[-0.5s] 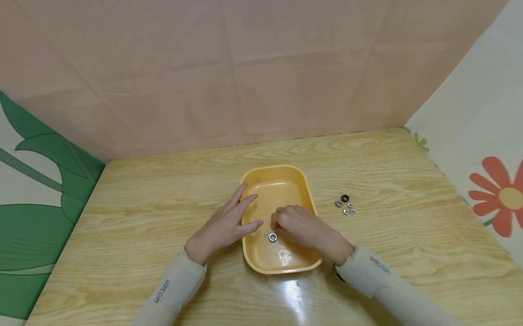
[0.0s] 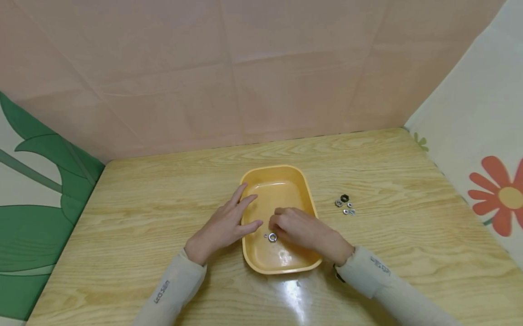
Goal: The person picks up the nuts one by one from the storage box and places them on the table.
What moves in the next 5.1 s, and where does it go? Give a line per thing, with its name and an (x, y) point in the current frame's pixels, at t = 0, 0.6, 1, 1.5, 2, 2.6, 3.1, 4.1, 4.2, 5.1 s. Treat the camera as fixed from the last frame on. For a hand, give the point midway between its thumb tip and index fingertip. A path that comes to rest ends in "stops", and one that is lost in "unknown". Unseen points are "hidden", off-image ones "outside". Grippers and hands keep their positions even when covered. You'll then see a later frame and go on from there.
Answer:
tiny metal nut: hidden hidden (273, 217) (283, 214) (292, 212) (312, 202) (323, 202) hidden hidden (329, 199)
right hand: (284, 231) (279, 226) (283, 219) (291, 215) (302, 214) (323, 206) (334, 203) (347, 210) stops

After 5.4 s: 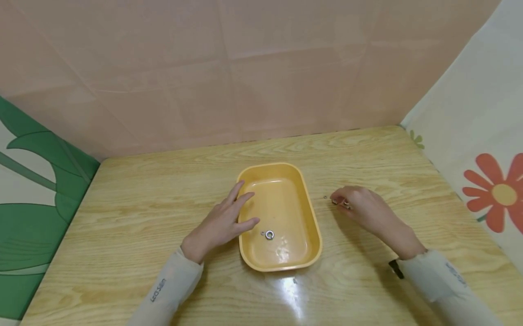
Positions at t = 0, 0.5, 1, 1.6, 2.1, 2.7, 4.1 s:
right hand: (346, 204) (336, 201) (326, 203) (314, 210) (301, 215) (285, 224) (280, 236)

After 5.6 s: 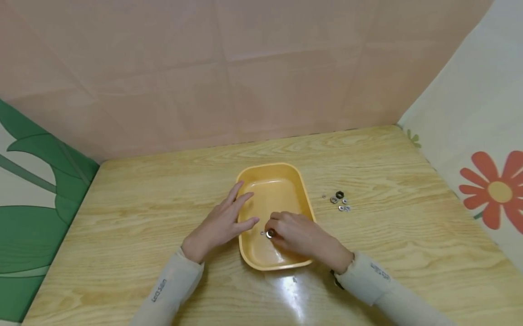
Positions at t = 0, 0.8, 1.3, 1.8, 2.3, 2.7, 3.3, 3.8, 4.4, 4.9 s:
large silver hex nut: (269, 234) (270, 232) (270, 230) (280, 222) (290, 213) (301, 208) (320, 198) (325, 200) (329, 204) (331, 207)
right hand: (280, 237) (279, 236) (279, 233) (289, 225) (300, 216) (312, 211) (331, 201) (335, 202) (337, 206) (338, 209)

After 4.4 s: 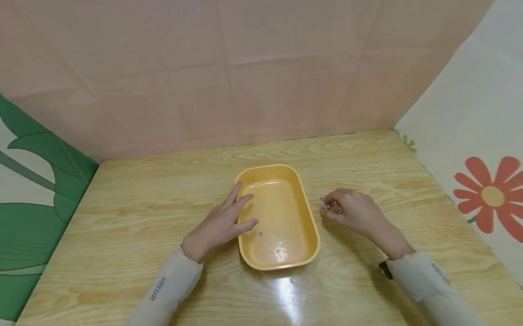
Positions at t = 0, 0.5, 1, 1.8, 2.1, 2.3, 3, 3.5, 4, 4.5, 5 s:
right hand: (335, 208) (336, 211) (336, 212) (333, 203) (329, 202) (325, 201) (315, 204) (300, 212) (285, 220) (276, 228) (271, 234)

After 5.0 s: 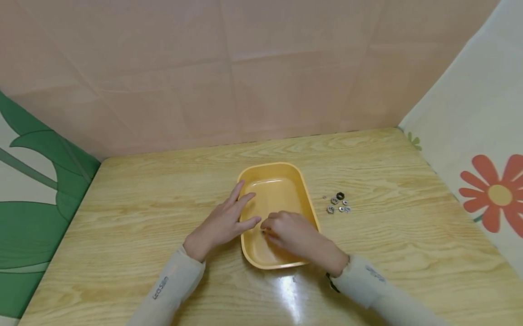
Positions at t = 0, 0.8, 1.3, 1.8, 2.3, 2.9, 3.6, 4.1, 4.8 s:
small silver nut: (264, 232) hidden hidden hidden hidden hidden (282, 219) (291, 209) (303, 199)
right hand: (274, 233) (276, 235) (278, 234) (282, 233) (286, 230) (284, 223) (292, 220) (301, 211) (314, 200)

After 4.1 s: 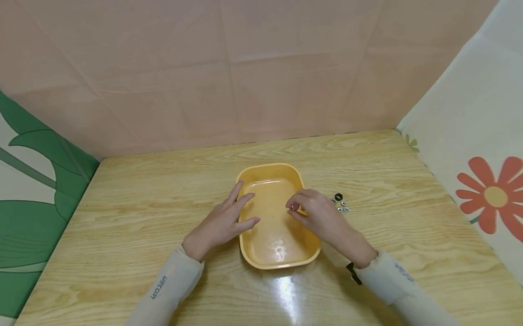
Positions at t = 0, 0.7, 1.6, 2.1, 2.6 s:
small silver nut: (288, 209) (301, 199) (326, 190) hidden hidden
right hand: (298, 211) (311, 201) (335, 190) stops

